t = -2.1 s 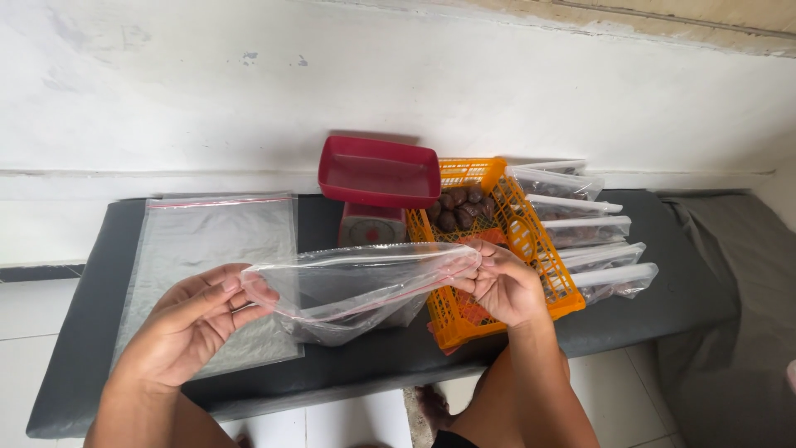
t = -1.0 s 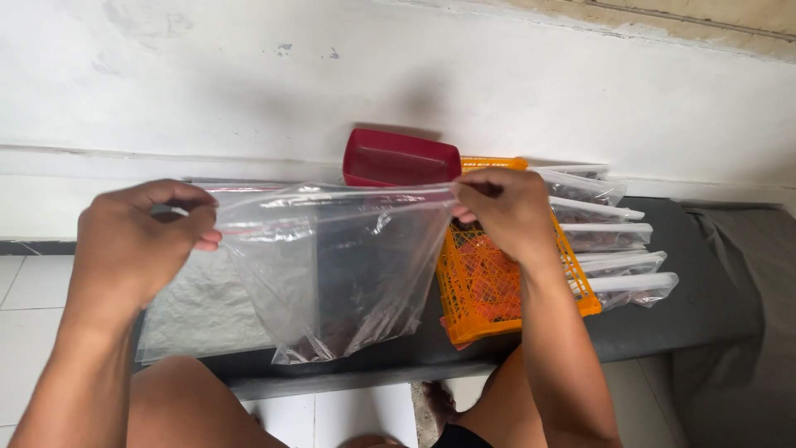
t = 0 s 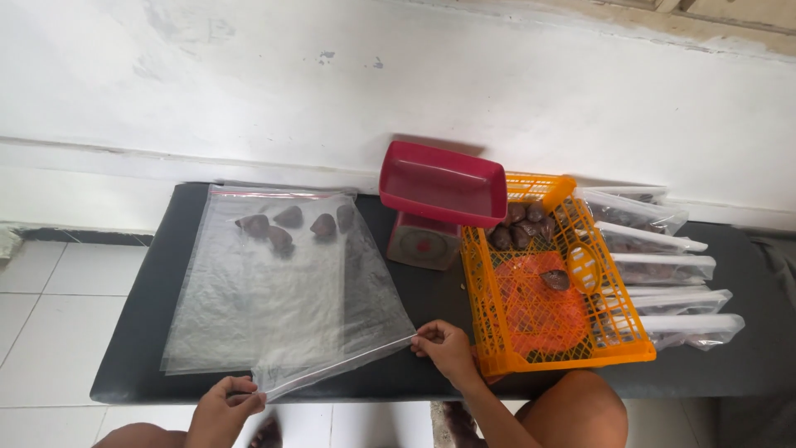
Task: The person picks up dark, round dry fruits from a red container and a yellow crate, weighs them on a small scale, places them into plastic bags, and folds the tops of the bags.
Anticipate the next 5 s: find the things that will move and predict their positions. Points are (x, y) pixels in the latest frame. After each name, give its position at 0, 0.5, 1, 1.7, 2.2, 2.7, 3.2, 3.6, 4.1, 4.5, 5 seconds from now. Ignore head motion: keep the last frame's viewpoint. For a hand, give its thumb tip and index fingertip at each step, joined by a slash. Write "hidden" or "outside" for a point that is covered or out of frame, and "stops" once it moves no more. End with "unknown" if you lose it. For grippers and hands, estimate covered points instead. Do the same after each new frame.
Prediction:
left hand: (263, 392)/(253, 395) (261, 408)/(248, 404) (259, 405)/(246, 404) (316, 276)/(317, 254) (291, 231)/(299, 225) (309, 268)/(296, 247) (295, 293)/(265, 276) (350, 343)/(335, 303) (320, 384)/(329, 369) (326, 358)/(325, 363) (312, 369)/(314, 378)
right hand: (412, 339)/(417, 336) (408, 344)/(415, 355) (409, 348)/(414, 345) (325, 270)/(326, 265) (340, 228)/(340, 229) (321, 269)/(328, 241) (347, 302)/(354, 273) (356, 372)/(351, 330) (394, 366)/(386, 360) (404, 348)/(406, 343) (412, 338)/(408, 335)

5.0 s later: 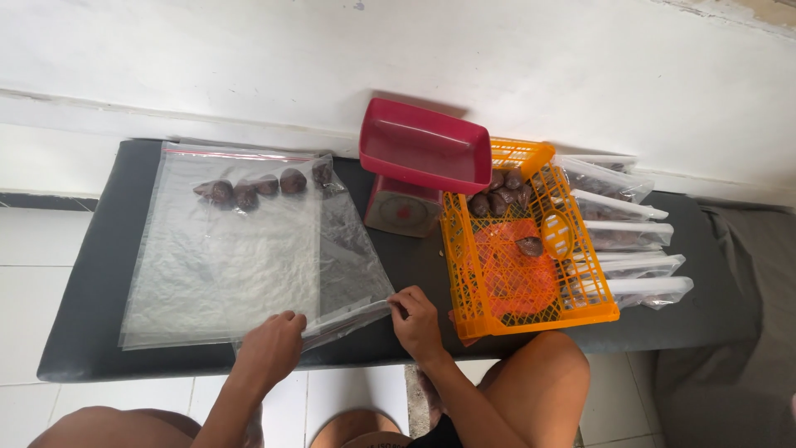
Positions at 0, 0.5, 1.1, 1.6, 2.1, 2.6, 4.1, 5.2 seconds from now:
clear plastic bag of dark fruits: (292, 255) (294, 252) (295, 256) (292, 255) (290, 255) (288, 252) (286, 247) (285, 239)
left hand: (288, 335)/(291, 343) (291, 337)/(291, 345) (303, 353)/(300, 340) (281, 350)/(293, 348) (236, 353)/(253, 344) (259, 358)/(276, 343) (243, 347)/(258, 342) (246, 327)/(250, 339)
right hand: (392, 303)/(388, 300) (398, 308)/(390, 306) (388, 314)/(379, 306) (389, 317)/(378, 309) (379, 296)/(380, 295) (373, 315)/(362, 309) (375, 296)/(359, 291) (366, 282)/(361, 288)

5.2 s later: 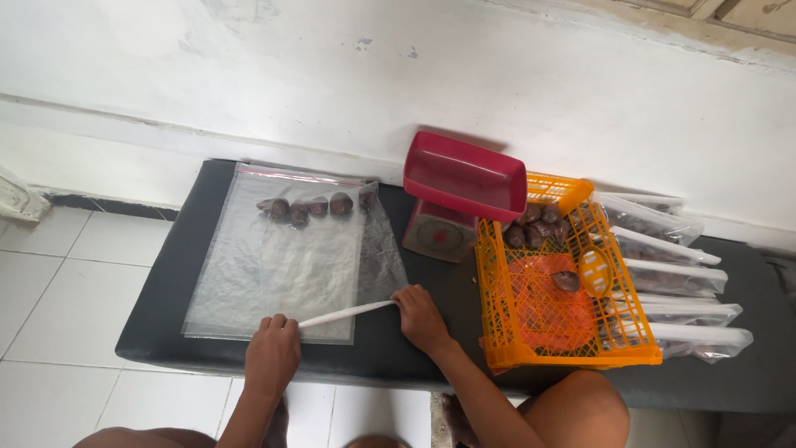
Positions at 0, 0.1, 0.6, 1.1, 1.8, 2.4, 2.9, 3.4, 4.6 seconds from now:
clear plastic bag of dark fruits: (328, 254) (328, 252) (327, 249) (326, 244) (323, 242) stops
left hand: (286, 333)/(289, 344) (283, 332)/(289, 338) (289, 330)/(290, 327) (271, 321)/(282, 313) (286, 304)/(287, 299) (290, 302)/(292, 296) (286, 295)/(291, 288) (289, 298)/(290, 291) (287, 290)/(285, 287)
right hand: (399, 299)/(394, 305) (398, 295)/(396, 301) (396, 294)/(391, 292) (392, 281)/(392, 283) (390, 274)/(383, 275) (384, 272)/(375, 276) (381, 271)/(371, 271) (379, 275)/(370, 272) (376, 261)/(374, 266)

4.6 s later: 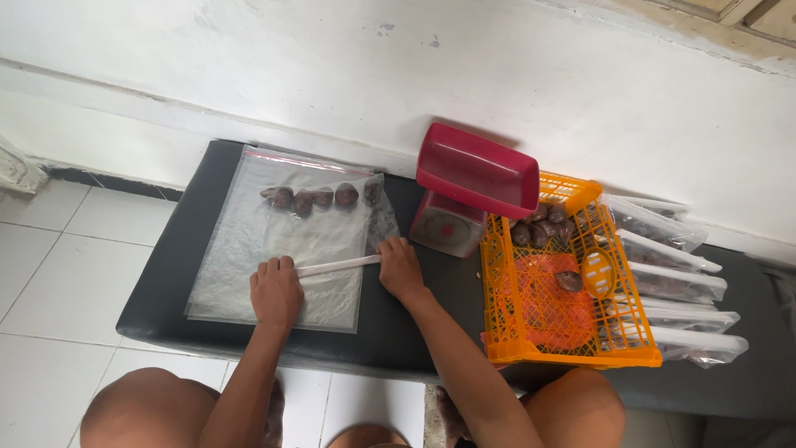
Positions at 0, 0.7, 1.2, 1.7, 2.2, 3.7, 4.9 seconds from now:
left hand: (291, 276)/(289, 273) (304, 289)/(308, 275) (302, 271)/(302, 268) (303, 276)/(301, 272) (291, 275)/(295, 270) (285, 269)/(288, 263) (289, 264)/(291, 259)
right hand: (382, 252)/(380, 257) (385, 269)/(374, 264) (381, 254)/(375, 255) stops

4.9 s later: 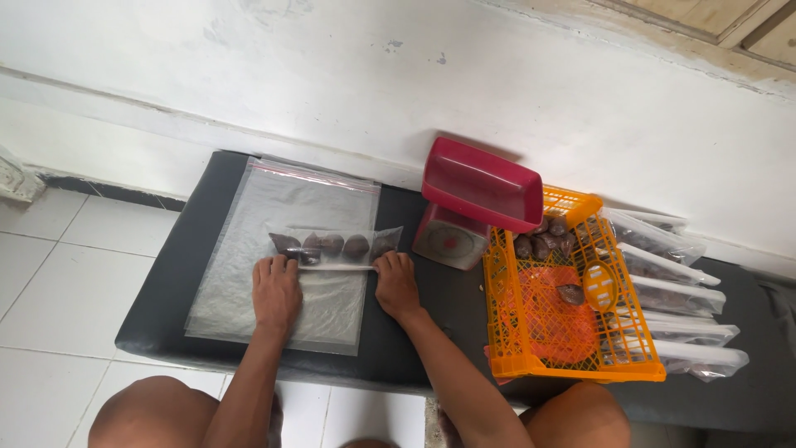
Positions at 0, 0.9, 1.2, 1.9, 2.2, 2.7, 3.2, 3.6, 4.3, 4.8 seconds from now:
clear plastic bag of dark fruits: (335, 250) (327, 243) (333, 262) (635, 344) (724, 319) (677, 317) (713, 304) (706, 313) stops
left hand: (290, 276)/(292, 271) (293, 255)/(291, 254) (292, 247)/(291, 250) (605, 322)/(618, 310) (681, 305)/(698, 310) (647, 320)/(675, 306) (488, 316)/(505, 300) (336, 334)/(330, 326) (353, 314)/(337, 287) (407, 333)/(411, 322)
right hand: (381, 265)/(375, 270) (339, 244)/(337, 246) (350, 257)/(351, 258) (696, 346)/(678, 337) (782, 329)/(771, 317) (701, 319)/(692, 314) (643, 281)/(655, 268) (543, 285)/(541, 273) (550, 261)/(553, 254) (530, 275)/(534, 260)

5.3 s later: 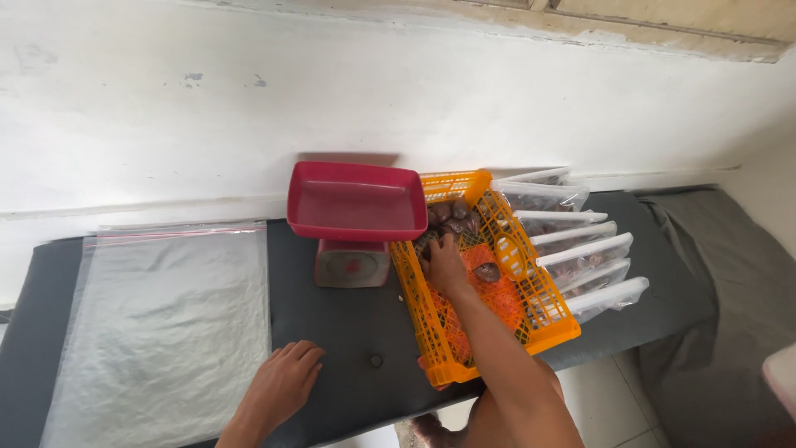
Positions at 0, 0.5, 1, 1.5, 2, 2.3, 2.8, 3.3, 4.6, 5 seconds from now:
dark pointed fruit: (427, 241) (469, 255) (438, 289) (418, 250) (354, 197) (352, 199) stops
dark round fruit: (450, 240) (450, 240) (450, 240) (450, 240) (450, 240) (450, 240) (450, 240) (452, 241) (458, 249) (464, 268)
left hand: (319, 367)/(323, 356) (317, 369)/(322, 360) (430, 326)/(418, 284) (422, 264)/(410, 242) (346, 205)/(344, 198) (374, 209)/(367, 205) (463, 275)/(457, 272) (459, 273)/(457, 280) (456, 278)/(454, 282) (478, 281)/(461, 254)
right hand: (421, 259)/(430, 251) (482, 250)/(477, 243) (445, 267)/(429, 281) (492, 244)/(465, 251) (521, 232)/(499, 238) (517, 231)/(497, 238) (506, 238)/(497, 241) (454, 254)/(451, 237) (456, 265)/(463, 243) (476, 270)/(466, 257)

